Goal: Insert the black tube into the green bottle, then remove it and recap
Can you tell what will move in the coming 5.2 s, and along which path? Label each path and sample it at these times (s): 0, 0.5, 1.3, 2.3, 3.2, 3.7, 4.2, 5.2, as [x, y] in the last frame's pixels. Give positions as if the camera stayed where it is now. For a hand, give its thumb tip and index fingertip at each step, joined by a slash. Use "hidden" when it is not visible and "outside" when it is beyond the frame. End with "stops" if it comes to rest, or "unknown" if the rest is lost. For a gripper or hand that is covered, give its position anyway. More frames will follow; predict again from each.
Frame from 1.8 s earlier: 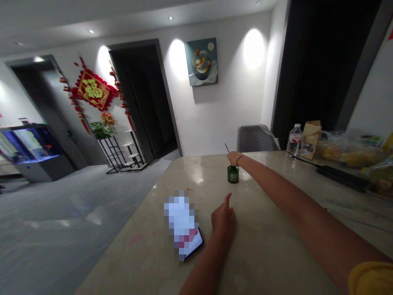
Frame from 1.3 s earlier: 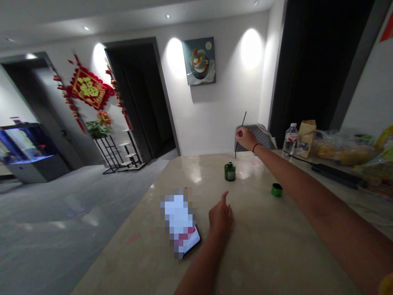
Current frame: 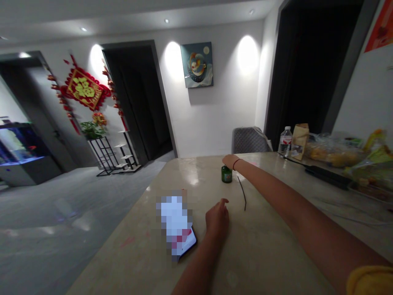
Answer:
green glass bottle: [227, 175] [227, 175] [227, 175] [227, 175] [227, 175] [230, 202] [231, 201] [222, 188]
shiny green cap: [272, 193] [272, 193] hidden [270, 191] [227, 163] [229, 186] [231, 187] [221, 176]
left hand: [225, 209]/[228, 203] [225, 209]/[227, 202] [226, 209]/[228, 203] [226, 208]/[227, 202] [225, 208]/[227, 202] [236, 212]/[228, 199] [238, 211]/[228, 201] [220, 206]/[212, 197]
right hand: [226, 164]/[226, 164] [227, 156]/[226, 156] [228, 167]/[226, 163] [264, 192]/[266, 188] [225, 166]/[227, 164] [232, 195]/[229, 187] [263, 180]/[245, 181] [222, 194]/[225, 177]

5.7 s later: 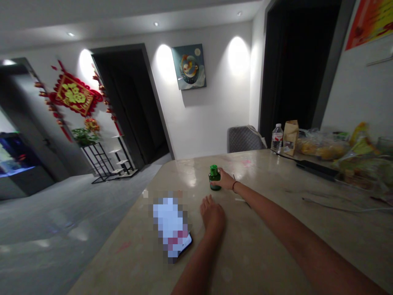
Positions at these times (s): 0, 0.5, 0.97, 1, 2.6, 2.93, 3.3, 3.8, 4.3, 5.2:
green glass bottle: [215, 181] [220, 181] [220, 181] [220, 181] [223, 191] [223, 199] [222, 199] [226, 200] stops
shiny green cap: [214, 170] [219, 169] [219, 169] [219, 169] [222, 176] [221, 188] [226, 182] [230, 187] stops
left hand: [217, 205]/[210, 196] [216, 199]/[216, 203] [210, 188]/[216, 208] [209, 187]/[216, 208] [224, 203]/[212, 193] unknown
right hand: [213, 184]/[216, 169] [228, 180]/[233, 174] [250, 185]/[258, 205] [251, 185]/[259, 205] [216, 182]/[219, 174] [214, 194]/[218, 186] [216, 188]/[222, 185] [221, 185]/[227, 185] [228, 188]/[225, 181] [229, 190]/[230, 186]

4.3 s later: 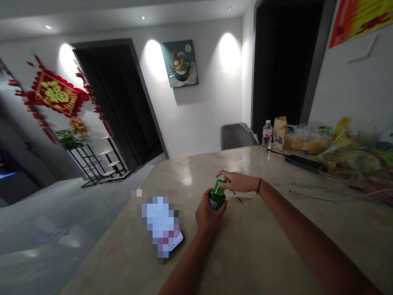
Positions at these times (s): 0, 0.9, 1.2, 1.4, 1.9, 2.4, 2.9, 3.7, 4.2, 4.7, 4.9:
right hand: [218, 186]/[215, 179] [219, 188]/[220, 184] [219, 187]/[219, 182] [221, 191]/[219, 176] [219, 191]/[217, 183] [220, 193]/[216, 180] [220, 191]/[218, 176] [221, 190]/[221, 180] [219, 186]/[220, 180] [222, 190]/[221, 178] [222, 186]/[223, 181]

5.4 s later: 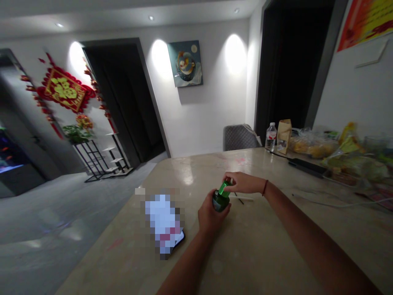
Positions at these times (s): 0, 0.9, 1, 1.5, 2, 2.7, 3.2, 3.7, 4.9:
shiny green cap: [225, 188] [224, 189] [225, 190] [223, 187] [225, 187] [241, 177] [243, 177] hidden [254, 177]
right hand: [225, 190]/[223, 185] [221, 186]/[223, 182] [222, 185]/[226, 185] [223, 193]/[219, 178] [224, 190]/[222, 184] [242, 182]/[239, 174] [242, 182]/[244, 176] unknown

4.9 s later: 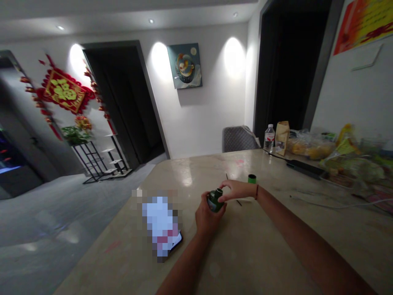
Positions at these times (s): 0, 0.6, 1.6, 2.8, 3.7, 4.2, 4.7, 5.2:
thin black tube: [228, 178] [228, 178] [228, 178] [232, 190] [223, 181] [230, 164] [233, 165] [220, 174]
short white stick: [241, 200] hidden [232, 198] [261, 219] stops
right hand: [220, 200]/[219, 191] [218, 203]/[216, 191] [230, 198]/[229, 197] [243, 205]/[245, 202] [237, 182]/[236, 183] [248, 149]/[245, 149] [250, 148]/[246, 148] [261, 225]/[250, 213]

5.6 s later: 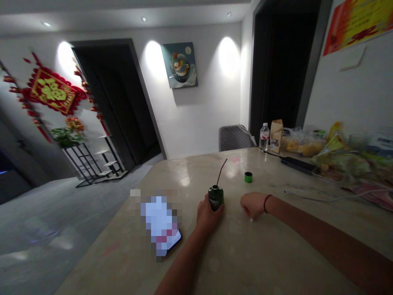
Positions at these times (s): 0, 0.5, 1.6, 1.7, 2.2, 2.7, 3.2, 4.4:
thin black tube: [220, 173] [220, 173] [220, 173] [220, 173] [220, 173] [220, 173] [220, 173] [211, 171]
short white stick: [252, 219] [235, 194] [216, 185] [215, 186] hidden hidden hidden hidden
right hand: [255, 218]/[252, 217] [244, 201]/[242, 201] [216, 182]/[217, 186] [215, 185]/[216, 187] [215, 188]/[215, 189] [217, 188]/[215, 188] [223, 193]/[221, 185] [222, 211]/[214, 193]

